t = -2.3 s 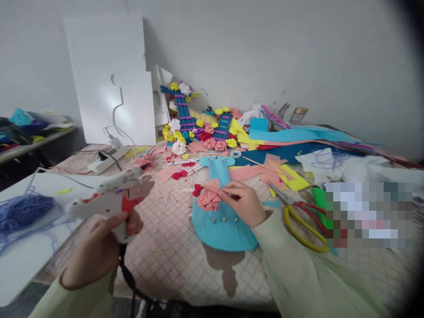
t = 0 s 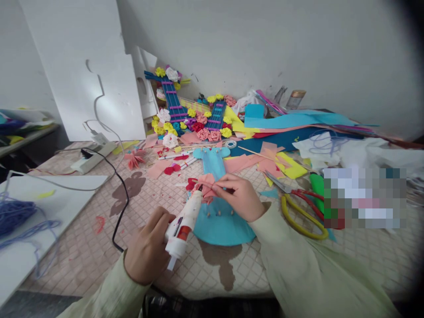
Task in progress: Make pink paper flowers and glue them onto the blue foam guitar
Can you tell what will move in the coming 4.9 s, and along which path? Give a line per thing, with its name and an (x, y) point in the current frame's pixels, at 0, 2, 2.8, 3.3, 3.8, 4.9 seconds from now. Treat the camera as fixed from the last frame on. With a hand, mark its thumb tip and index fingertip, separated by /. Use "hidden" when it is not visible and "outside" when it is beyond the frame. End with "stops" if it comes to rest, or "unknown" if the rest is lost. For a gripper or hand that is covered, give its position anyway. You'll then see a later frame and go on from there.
white hot glue gun: (185, 223) (94, 190) stops
pink paper flower: (206, 187) (204, 191) (201, 191) stops
wooden skewer: (215, 185) (214, 186) (211, 188) (208, 186) stops
left hand: (174, 229)/(178, 226) (83, 207)/(74, 210) (206, 196)/(206, 190) (204, 195)/(205, 187) (197, 191)/(202, 190) (194, 190)/(196, 192)

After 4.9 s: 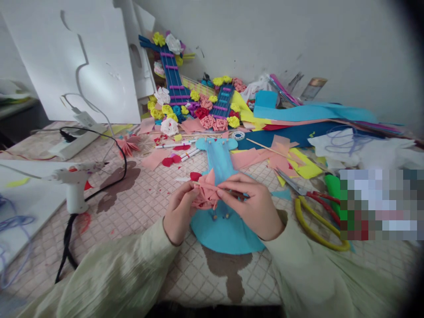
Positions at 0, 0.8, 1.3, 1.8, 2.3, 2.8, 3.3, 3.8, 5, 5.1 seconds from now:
pink paper flower: (205, 192) (207, 189) (208, 189) (207, 191) (205, 189) (206, 189) (205, 191) (200, 187) (217, 206) (217, 206)
wooden skewer: (214, 187) (215, 190) (217, 192) (219, 195) (217, 194) (218, 195) (220, 195) hidden (231, 204) (230, 204)
left hand: (200, 189)/(202, 192) (210, 193)/(208, 193) (216, 199)/(213, 195) (218, 201)/(214, 196) (209, 191)/(208, 191) (212, 194)/(209, 190) (210, 191)/(209, 192) (202, 185)/(203, 187) (224, 210)/(222, 204) (224, 208)/(220, 206)
right hand: (221, 191)/(216, 191) (222, 194)/(219, 200) (223, 196)/(219, 197) (221, 198)/(220, 198) (221, 197)/(216, 197) (221, 197)/(218, 195) (220, 196)/(218, 197) (241, 182)/(241, 170) (218, 207)/(224, 208) (219, 204)/(229, 209)

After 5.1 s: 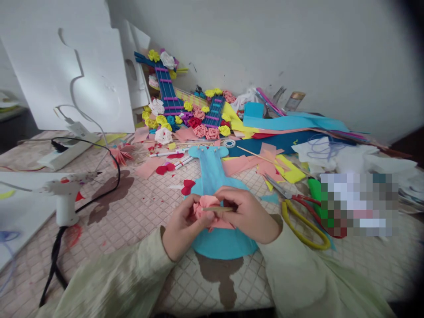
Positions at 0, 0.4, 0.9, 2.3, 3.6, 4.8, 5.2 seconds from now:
pink paper flower: (208, 212) (207, 210) (211, 210) (215, 219) (211, 211) (204, 200) (205, 202)
wooden skewer: (221, 209) (221, 209) (222, 208) (225, 201) (225, 204) (207, 188) (210, 191)
left hand: (215, 214)/(211, 212) (214, 215)/(210, 212) (213, 217)/(212, 211) (209, 211)/(211, 211) (209, 211)/(207, 212) (205, 191)/(212, 192) (205, 191)/(210, 194)
right hand: (210, 210)/(220, 214) (208, 209)/(216, 211) (209, 209)/(208, 208) (215, 204)/(211, 192) (216, 208)/(211, 190) (218, 190)/(213, 190) (217, 192)/(212, 188)

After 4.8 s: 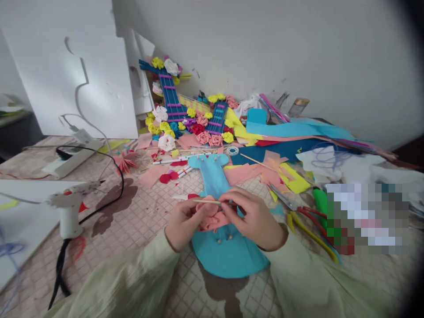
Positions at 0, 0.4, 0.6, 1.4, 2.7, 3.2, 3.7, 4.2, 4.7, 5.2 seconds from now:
pink paper flower: (210, 215) (211, 218) (203, 210) (199, 206) (199, 205) (198, 206) (201, 209) (196, 204) (195, 202) (193, 200)
wooden skewer: (213, 202) (216, 205) (223, 197) (227, 194) (220, 191) (221, 191) (224, 196) (218, 189) (217, 188) (216, 186)
left hand: (211, 206)/(217, 206) (211, 206)/(216, 208) (200, 193)/(205, 195) (195, 189)/(201, 190) (196, 188)/(200, 188) (197, 190)/(201, 189) (197, 193)/(202, 191) (191, 187)/(196, 187) (190, 185)/(195, 185) (188, 183)/(193, 184)
right hand: (224, 205)/(219, 204) (223, 207)/(218, 202) (240, 199)/(235, 197) (216, 210)/(217, 212) outside unknown

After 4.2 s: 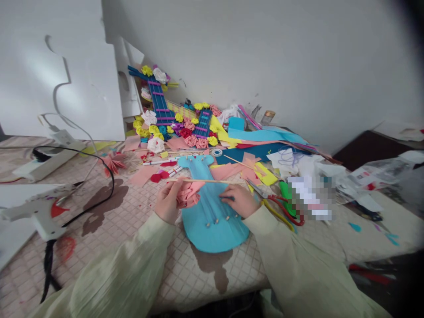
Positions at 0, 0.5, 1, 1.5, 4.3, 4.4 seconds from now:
right hand: (222, 200)/(218, 198) (239, 187)/(238, 196) (307, 261)/(307, 269) (318, 290)/(310, 285) unknown

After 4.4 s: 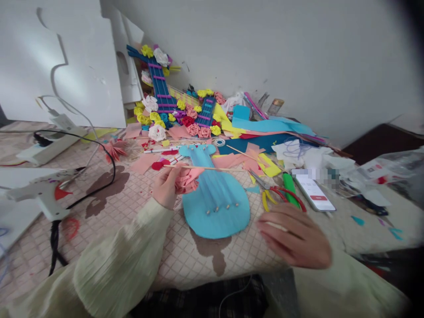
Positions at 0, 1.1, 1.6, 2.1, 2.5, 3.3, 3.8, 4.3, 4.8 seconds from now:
pink paper flower: (187, 180) (195, 190) (196, 181) (193, 185) stops
wooden skewer: (205, 168) (212, 181) (219, 173) (217, 167) stops
left hand: (181, 165)/(186, 167) (198, 178)/(198, 183) (197, 186)/(200, 169) (231, 268)/(203, 285) (155, 219)/(136, 247) (140, 280)/(152, 281) (260, 310)/(281, 274) (188, 243)/(198, 243) (160, 240)/(156, 266)
right hand: (267, 232)/(260, 230) (221, 241)/(226, 234) (223, 259)/(224, 246) unknown

